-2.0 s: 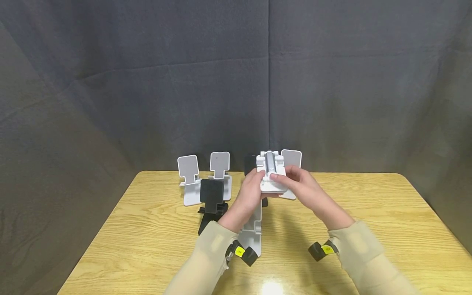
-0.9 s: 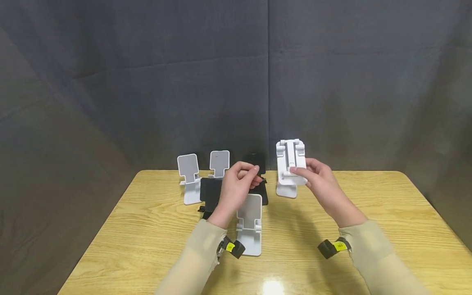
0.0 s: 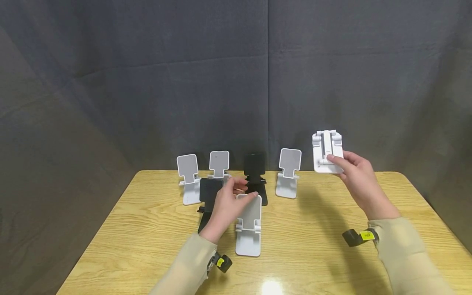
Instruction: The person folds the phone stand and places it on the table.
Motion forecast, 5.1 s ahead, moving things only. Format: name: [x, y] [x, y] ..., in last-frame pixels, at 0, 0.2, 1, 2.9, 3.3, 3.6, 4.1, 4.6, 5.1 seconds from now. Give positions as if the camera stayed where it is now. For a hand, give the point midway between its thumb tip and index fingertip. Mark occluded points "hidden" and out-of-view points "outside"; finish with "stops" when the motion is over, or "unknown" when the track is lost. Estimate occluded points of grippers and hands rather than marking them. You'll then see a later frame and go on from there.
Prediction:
white folding phone stand: hidden [335, 150] [354, 162] [381, 190] [380, 190] [381, 190] stops
white folding phone stand: [249, 225] [249, 225] [249, 225] [250, 217] [252, 208] [251, 202] [253, 197] [254, 193] hidden

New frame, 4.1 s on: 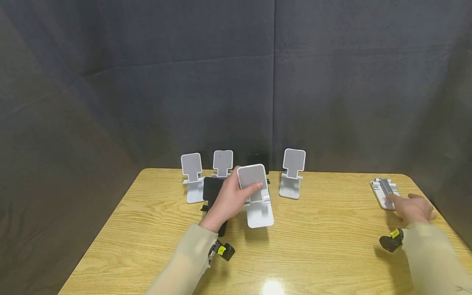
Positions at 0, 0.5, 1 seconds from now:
right hand: [391, 192] [376, 172] unknown

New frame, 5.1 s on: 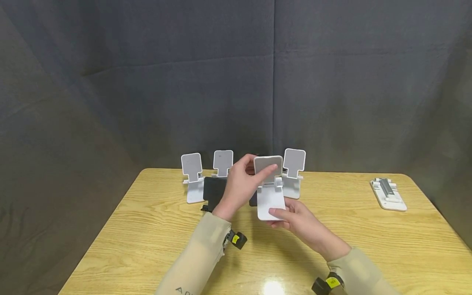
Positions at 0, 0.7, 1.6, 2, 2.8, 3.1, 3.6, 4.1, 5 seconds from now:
white folding phone stand: [270, 188] [271, 187] [280, 183] [282, 181] [282, 181] [282, 181] [282, 181] [281, 183] [318, 172]
left hand: [267, 164] [260, 158] [269, 171] [274, 180] [273, 181] [273, 182] [274, 185] [272, 188] [253, 183]
right hand: [267, 205] [270, 201] [279, 185] [287, 177] [285, 175] [285, 178] [285, 183] [284, 184] [318, 176]

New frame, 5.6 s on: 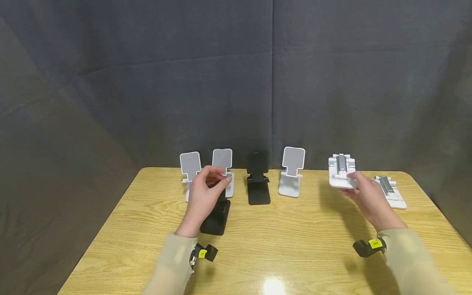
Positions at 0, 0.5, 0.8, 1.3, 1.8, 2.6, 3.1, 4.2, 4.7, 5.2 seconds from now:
white folding phone stand: [342, 171] [356, 175] [356, 180] [354, 188] stops
black folding phone stand: [217, 210] [217, 210] [214, 206] [215, 206] [216, 205] [221, 198] [229, 195] [236, 186] [241, 182] [247, 179]
left hand: [229, 174] [216, 178] [215, 184] [216, 188] [216, 187] [219, 180] [225, 176] [232, 168] [235, 165] [241, 162]
right hand: [341, 174] [353, 177] [354, 181] [355, 189] [362, 190] [357, 189] [357, 191] [340, 168] [323, 161] [308, 165]

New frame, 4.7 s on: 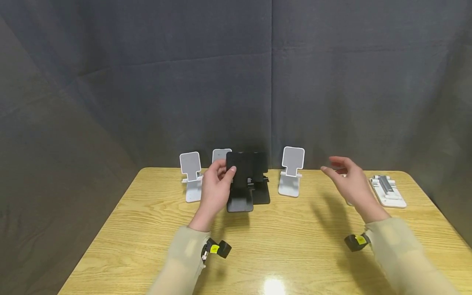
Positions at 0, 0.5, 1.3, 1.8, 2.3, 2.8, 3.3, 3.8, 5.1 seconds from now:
black folding phone stand: [240, 182] [247, 179] [260, 178] [271, 176] [276, 178] [274, 180] [273, 181] [273, 182] [270, 185]
left hand: [235, 165] [240, 162] [253, 160] [264, 159] [269, 165] [271, 166] [271, 166] [271, 167] [265, 162]
right hand: [322, 161] [308, 165] [284, 183] [274, 191] [277, 193] [275, 195] [275, 196] [274, 198] [272, 200]

